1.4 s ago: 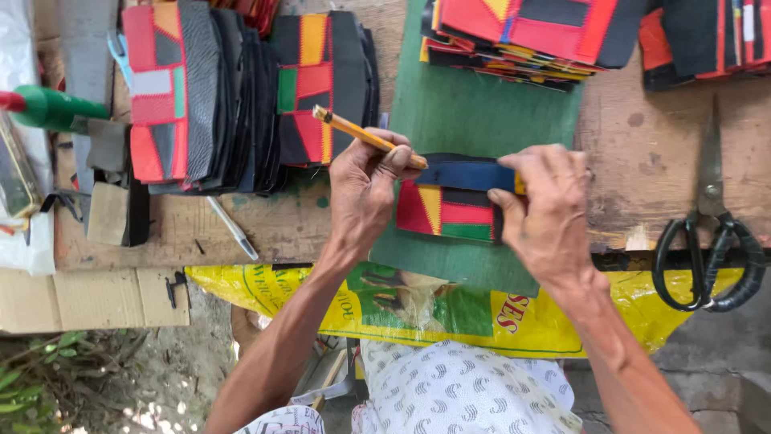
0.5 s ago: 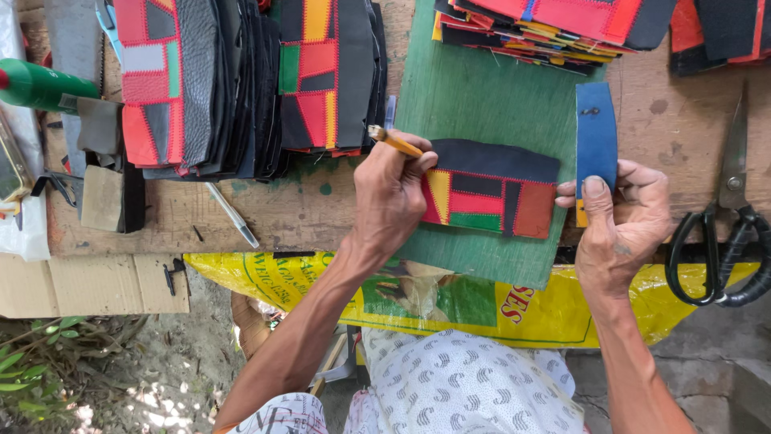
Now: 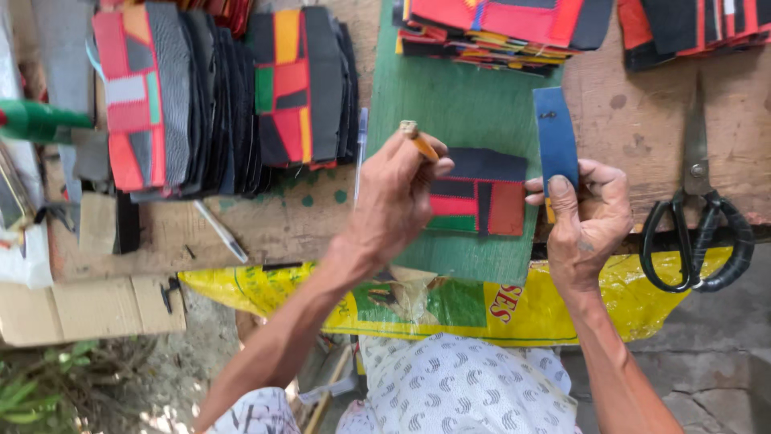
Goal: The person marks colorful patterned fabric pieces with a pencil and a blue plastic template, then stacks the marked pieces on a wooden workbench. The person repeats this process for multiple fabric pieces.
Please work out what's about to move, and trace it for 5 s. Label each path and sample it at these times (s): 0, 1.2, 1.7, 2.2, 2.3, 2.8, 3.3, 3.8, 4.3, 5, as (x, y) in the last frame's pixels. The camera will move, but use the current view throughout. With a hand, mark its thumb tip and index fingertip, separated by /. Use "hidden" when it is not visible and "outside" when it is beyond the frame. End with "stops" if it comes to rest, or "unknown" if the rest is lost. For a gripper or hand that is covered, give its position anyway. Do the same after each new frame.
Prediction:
yellow pencil: (422, 143) (537, 200) (260, 226) (268, 233) (272, 233) (271, 235) outside (61, 115) (48, 125) (75, 252)
blue plastic template with yellow end: (555, 152) (577, 159) (577, 159) (577, 159) (577, 159) (577, 159) (577, 159) (577, 159) (577, 159) (591, 152)
patchwork piece with yellow triangle and brown end: (467, 193) (467, 193) (453, 209) outside outside outside stops
patchwork piece with two yellow strips: (295, 87) (295, 87) (295, 87) (295, 87) (295, 87) (295, 87) (304, 94) (273, 97) (431, 170) (452, 187)
left hand: (442, 171)/(441, 163) (513, 206)/(517, 187) (296, 211)/(302, 203) (297, 220)/(304, 216) (300, 221)/(306, 217) (293, 223)/(302, 214) (29, 208)/(49, 195) (116, 130)/(153, 129) (109, 133)/(139, 130) (171, 175)/(153, 159)
right hand: (557, 174)/(570, 167) (571, 194)/(583, 173) (522, 185)/(541, 145) (504, 31)/outside (493, 60)/outside (297, 85)/(277, 1) (320, 111)/outside (272, 95)/(261, 20) (398, 182)/(367, 97) (588, 189)/(631, 142)

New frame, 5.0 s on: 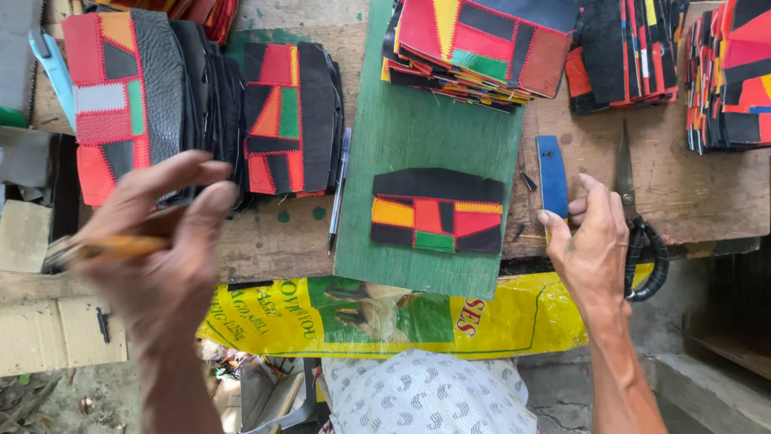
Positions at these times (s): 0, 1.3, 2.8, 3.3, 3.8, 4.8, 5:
yellow pencil: (114, 247) (425, 151) (429, 154) (435, 156) (430, 162) (440, 140) (435, 143)
blue plastic template with yellow end: (553, 184) (446, 187) (453, 191) (454, 192) (449, 195) (440, 190) (440, 191)
left hand: (217, 178)/(200, 162) (409, 178)/(415, 168) (415, 180)/(418, 171) (417, 182)/(418, 174) (402, 187)/(407, 175) (401, 185)/(403, 166) (399, 187)/(403, 169)
right hand: (549, 215)/(581, 178) (454, 262)/(444, 232) (450, 260)/(439, 236) (451, 260)/(442, 234) (453, 264)/(446, 234) (469, 250)/(454, 214) (472, 250)/(455, 216)

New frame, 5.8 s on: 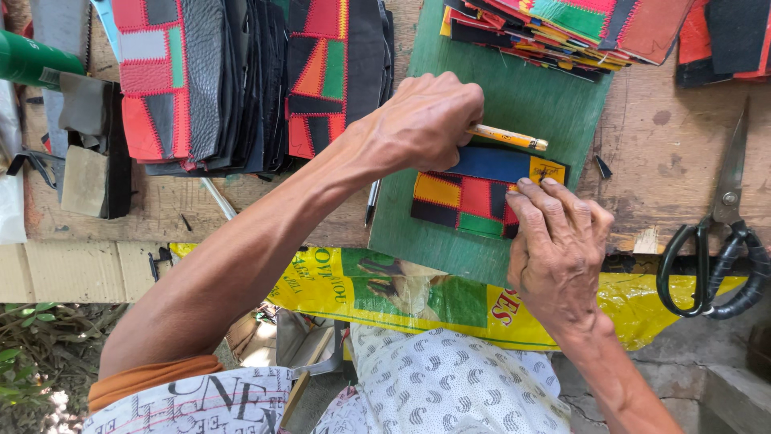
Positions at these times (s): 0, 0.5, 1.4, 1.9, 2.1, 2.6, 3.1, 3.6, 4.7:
yellow pencil: (498, 135) (495, 138) (488, 136) (495, 135) (497, 134) (498, 134) (496, 138) (589, 45) (637, 153)
blue plastic template with yellow end: (498, 165) (502, 167) (499, 167) (501, 167) (501, 167) (502, 166) (502, 167) (519, 172) (447, 156)
left hand: (448, 147)/(462, 126) (439, 148)/(451, 133) (442, 145)/(451, 132) (442, 149)/(456, 126) (443, 149)/(457, 126) (443, 149)/(458, 128) (445, 153)/(446, 128) (594, 82)/(577, 86) (588, 160)/(613, 148)
right hand: (526, 224)/(515, 194) (565, 182)/(560, 164) (562, 182)/(558, 169) (572, 184)/(555, 168) (576, 182)/(542, 174) (577, 184)/(542, 175) (501, 213)/(478, 161) (477, 214)/(474, 173) (462, 221)/(466, 166)

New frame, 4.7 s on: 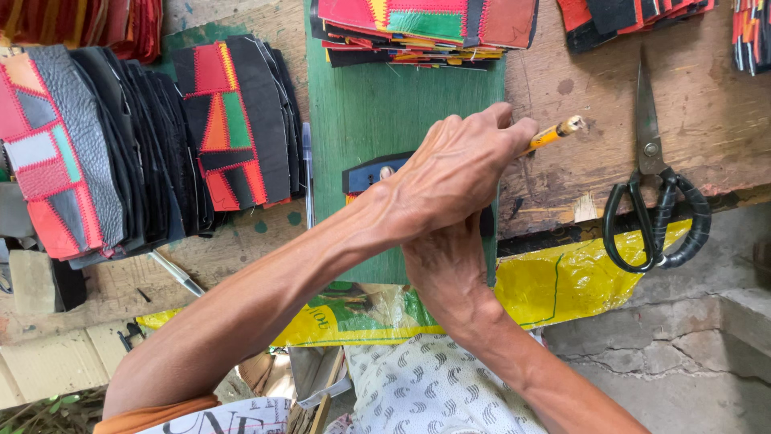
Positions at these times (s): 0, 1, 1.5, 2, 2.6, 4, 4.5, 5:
yellow pencil: (545, 137) (536, 122) (531, 132) (523, 126) (489, 125) (385, 134) (456, 120) (433, 147)
blue plastic template with yellow end: (376, 175) (367, 180) (368, 179) (367, 179) (471, 172) (433, 183) (452, 178) (440, 189)
left hand: (500, 154)/(521, 137) (491, 149)/(511, 133) (487, 157)/(512, 131) (487, 154)/(502, 135) (461, 165)/(473, 138) (406, 157)/(400, 147) (462, 149)/(460, 135) (426, 165)/(438, 140)
right hand: (409, 233)/(396, 181) (411, 236)/(406, 193) (410, 233)/(407, 189) (412, 232)/(403, 190) (413, 233)/(401, 197) (425, 236)/(383, 198) (423, 239)/(391, 202) (421, 237)/(384, 203)

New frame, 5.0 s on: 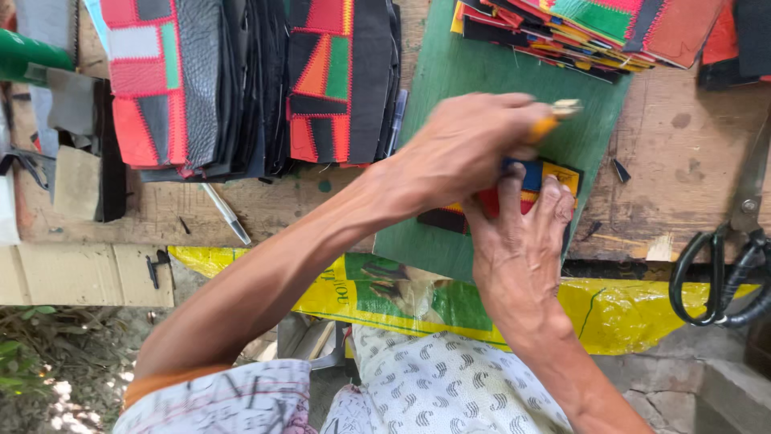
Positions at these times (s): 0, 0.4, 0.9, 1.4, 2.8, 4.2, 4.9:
yellow pencil: (542, 127) (422, 146) (433, 143) (421, 132) (593, 123) (397, 130) (410, 130)
blue plastic template with yellow end: (525, 175) (497, 166) (500, 167) (501, 168) (438, 157) (553, 143) (579, 128)
patchwork piece with two yellow strips: (492, 201) (492, 201) (492, 201) (492, 201) (492, 201) (498, 191) (517, 199)
left hand: (527, 145)/(552, 120) (432, 151)/(433, 136) (439, 156)/(434, 144) (440, 153)/(437, 140) (586, 158)/(594, 146) (438, 142)/(436, 140) (448, 144)/(445, 138)
right hand: (488, 220)/(462, 177) (494, 220)/(458, 159) (492, 218)/(460, 158) (499, 220)/(465, 161) (473, 222)/(484, 177) (571, 178)/(590, 159) (597, 163)/(616, 161)

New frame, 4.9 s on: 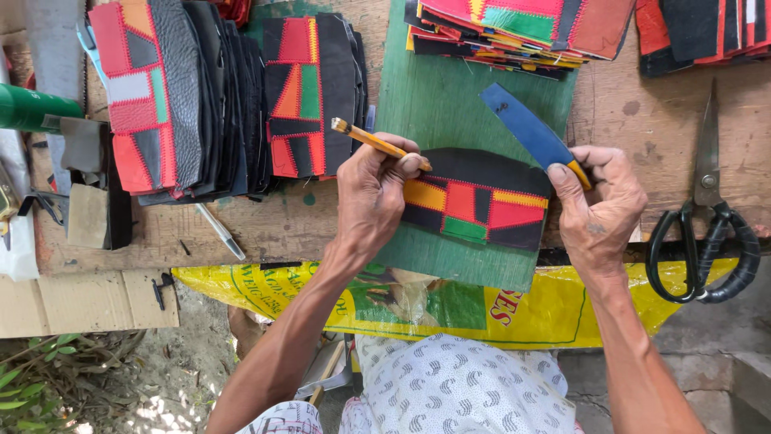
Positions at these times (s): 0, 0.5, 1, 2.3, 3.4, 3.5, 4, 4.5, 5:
yellow pencil: (381, 145) (384, 147) (424, 157) (543, 181) (307, 225) (311, 226) (308, 229) (305, 239) (290, 243)
blue plastic template with yellow end: (535, 135) (533, 134) (538, 129) (571, 137) (592, 180) stops
patchwork piece with two yellow strips: (475, 198) (475, 196) (485, 194) (485, 194) (492, 189) (595, 37) outside outside outside
patchwork piece with orange triangle and green patch: (310, 95) (310, 95) (310, 95) (310, 95) (310, 95) (310, 95) (310, 95) (307, 90) (387, 173)
left hand: (415, 155)/(413, 150) (415, 156)/(413, 149) (421, 178)/(435, 156) (522, 193)/(544, 171) (301, 228)/(297, 218) (302, 231)/(299, 221) (300, 233)/(293, 221) (301, 237)/(291, 227) (290, 237)/(284, 229)
right hand: (553, 165)/(570, 162) (553, 163)/(569, 160) (556, 159)/(571, 156) (588, 170)/(607, 159) (586, 165)/(637, 127) (700, 18)/outside (492, 78)/outside (306, 198)/(284, 143) (487, 211)/(439, 195)

